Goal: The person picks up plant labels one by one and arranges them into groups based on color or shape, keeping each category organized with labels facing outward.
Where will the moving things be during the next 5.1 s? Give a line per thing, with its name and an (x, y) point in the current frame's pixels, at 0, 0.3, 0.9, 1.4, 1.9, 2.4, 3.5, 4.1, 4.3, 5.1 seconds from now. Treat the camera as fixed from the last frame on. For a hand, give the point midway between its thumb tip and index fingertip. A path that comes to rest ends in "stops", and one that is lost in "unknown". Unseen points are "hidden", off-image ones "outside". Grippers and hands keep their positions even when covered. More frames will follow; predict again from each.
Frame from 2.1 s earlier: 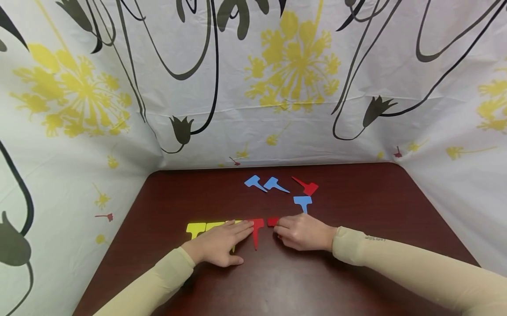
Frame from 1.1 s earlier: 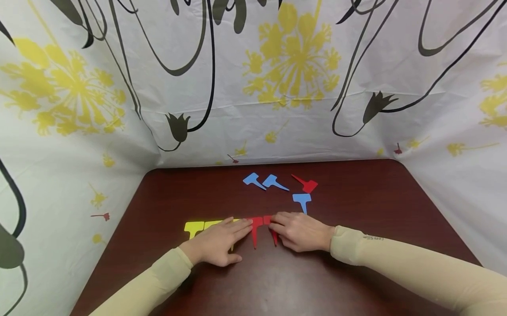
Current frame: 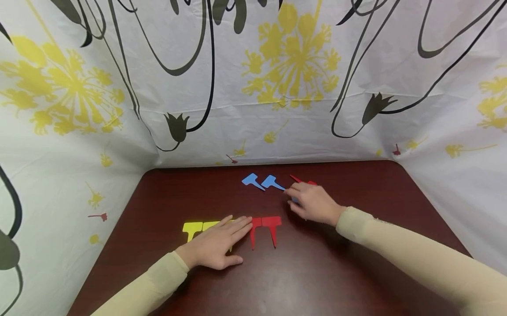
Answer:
red T-shaped plant label: (304, 183) (299, 180) (292, 177) hidden hidden hidden (289, 218) stops
left hand: (253, 242) (265, 243) (272, 246) unknown
right hand: (291, 199) (301, 181) (299, 179) (301, 182) (307, 179) (303, 187) (301, 230) (300, 235) (297, 230) (296, 228)

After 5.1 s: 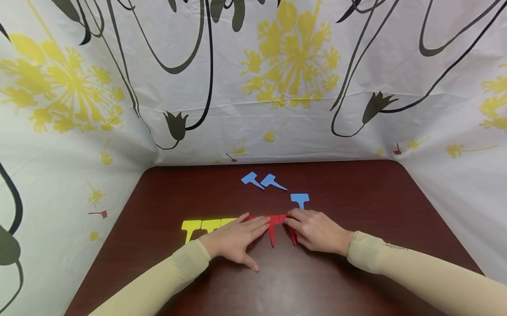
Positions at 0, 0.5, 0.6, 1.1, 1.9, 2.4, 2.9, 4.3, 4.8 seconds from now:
blue T-shaped plant label: (300, 201) (300, 201) (300, 200) (299, 200) (305, 205) (309, 217) stops
left hand: (270, 246) (273, 243) (276, 240) (291, 241) (291, 244) (290, 244) (290, 244) (290, 243) (280, 241)
right hand: (294, 227) (306, 212) (308, 210) (305, 210) (314, 215) (319, 228) (314, 224) (312, 222) (302, 197)

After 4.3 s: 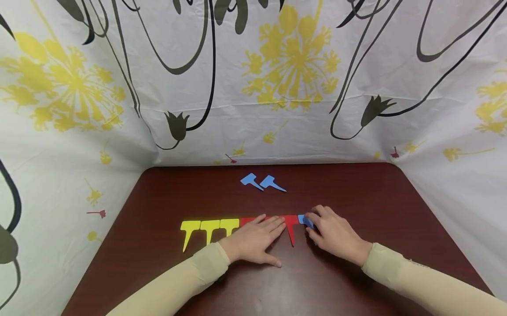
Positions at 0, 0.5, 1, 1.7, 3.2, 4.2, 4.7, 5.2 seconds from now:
blue T-shaped plant label: (270, 183) (270, 183) (270, 182) (272, 184) (328, 214) (328, 220) stops
left hand: (289, 244) (279, 241) (264, 242) (262, 243) unknown
right hand: (311, 223) (301, 199) (292, 191) (293, 191) (344, 227) (339, 233) (337, 231) (335, 229)

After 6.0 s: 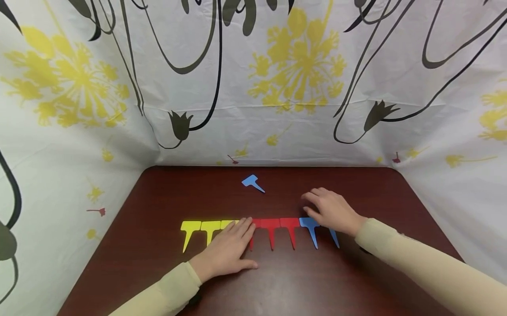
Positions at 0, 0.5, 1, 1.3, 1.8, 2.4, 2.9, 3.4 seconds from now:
blue T-shaped plant label: (252, 182) (252, 182) (252, 182) (252, 183) (248, 185) (267, 185) (301, 198) (332, 205)
left hand: (262, 245) (250, 241) stops
right hand: (308, 205) (279, 199) (266, 193) (266, 191) (267, 190) (277, 186) (311, 199) (342, 215)

